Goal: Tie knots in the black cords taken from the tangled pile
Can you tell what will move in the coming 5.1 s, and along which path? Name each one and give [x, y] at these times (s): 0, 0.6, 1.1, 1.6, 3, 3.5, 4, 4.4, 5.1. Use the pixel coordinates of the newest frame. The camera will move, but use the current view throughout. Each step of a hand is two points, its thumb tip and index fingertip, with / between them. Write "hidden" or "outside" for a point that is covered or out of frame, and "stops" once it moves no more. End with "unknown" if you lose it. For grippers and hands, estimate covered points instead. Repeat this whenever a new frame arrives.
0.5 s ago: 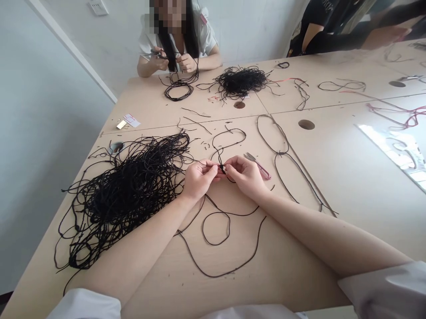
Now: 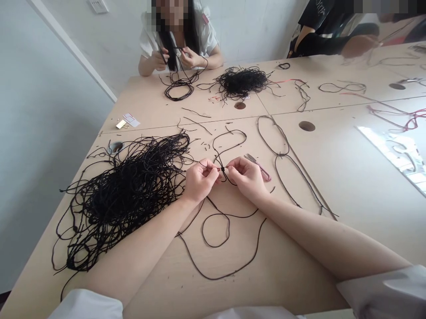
left hand: [218, 168]/[218, 173] [225, 169]/[222, 173] [216, 163]/[223, 167] [217, 165]/[221, 167] [225, 169]/[225, 168] [220, 164]/[222, 165] [222, 168]/[226, 166] [223, 169]/[225, 169] [222, 167]/[222, 167]
right hand: [230, 168]/[230, 170] [227, 167]/[226, 170] [228, 165]/[229, 168] [228, 169]/[227, 171] [227, 163]/[225, 163] [231, 163]/[229, 157] [228, 164]/[225, 164] [225, 164]/[225, 167] [225, 166]/[223, 160]

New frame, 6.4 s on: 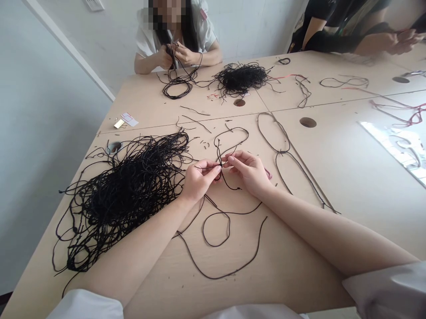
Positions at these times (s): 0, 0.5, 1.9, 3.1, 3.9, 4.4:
left hand: [222, 167]/[222, 166] [222, 167]/[223, 164] [222, 168]/[226, 162] [220, 167]/[221, 164] [224, 169]/[224, 171] [225, 173]/[227, 175]
right hand: [230, 157]/[227, 160] [225, 165]/[220, 164] [224, 166]/[223, 169] [226, 164]/[225, 162] [228, 161]/[221, 162] [224, 170]/[214, 169]

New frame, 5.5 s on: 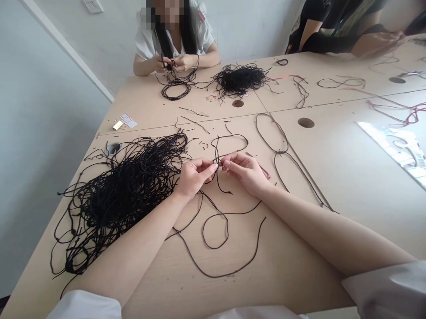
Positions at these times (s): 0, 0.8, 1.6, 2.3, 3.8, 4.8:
left hand: [218, 166]/[216, 169] [216, 161]/[216, 162] [209, 162]/[208, 165] [217, 162]/[217, 164] [220, 167]/[218, 169] [218, 169]/[219, 171]
right hand: [226, 162]/[224, 163] [225, 163]/[219, 161] [226, 162]/[222, 165] [226, 164]/[225, 166] [223, 168]/[225, 172] [225, 164]/[228, 168]

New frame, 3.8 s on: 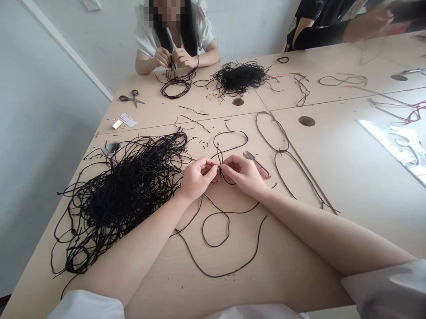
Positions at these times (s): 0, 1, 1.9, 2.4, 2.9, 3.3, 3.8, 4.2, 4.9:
right hand: [223, 167]/[225, 171] [225, 163]/[228, 167] [226, 161]/[225, 164] [225, 165]/[223, 166] [223, 168]/[221, 169] [224, 163]/[225, 163] [225, 163]/[224, 163] stops

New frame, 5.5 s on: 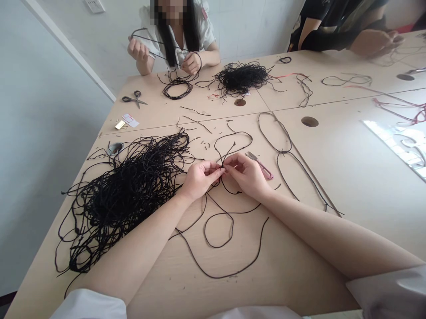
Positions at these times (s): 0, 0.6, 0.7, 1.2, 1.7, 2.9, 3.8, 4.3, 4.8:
left hand: [228, 171]/[224, 171] [223, 172]/[222, 171] [223, 171]/[222, 171] [223, 173]/[222, 174] [222, 167]/[221, 168] [216, 162]/[218, 163] [216, 165]/[218, 167] [218, 167]/[220, 170] [214, 163]/[218, 166]
right hand: [227, 167]/[226, 165] [226, 169]/[220, 170] [225, 170]/[219, 170] [226, 171]/[218, 170] [223, 173]/[223, 166] [231, 164]/[230, 167] [226, 165]/[222, 165] [225, 164]/[224, 169] [226, 164]/[225, 167]

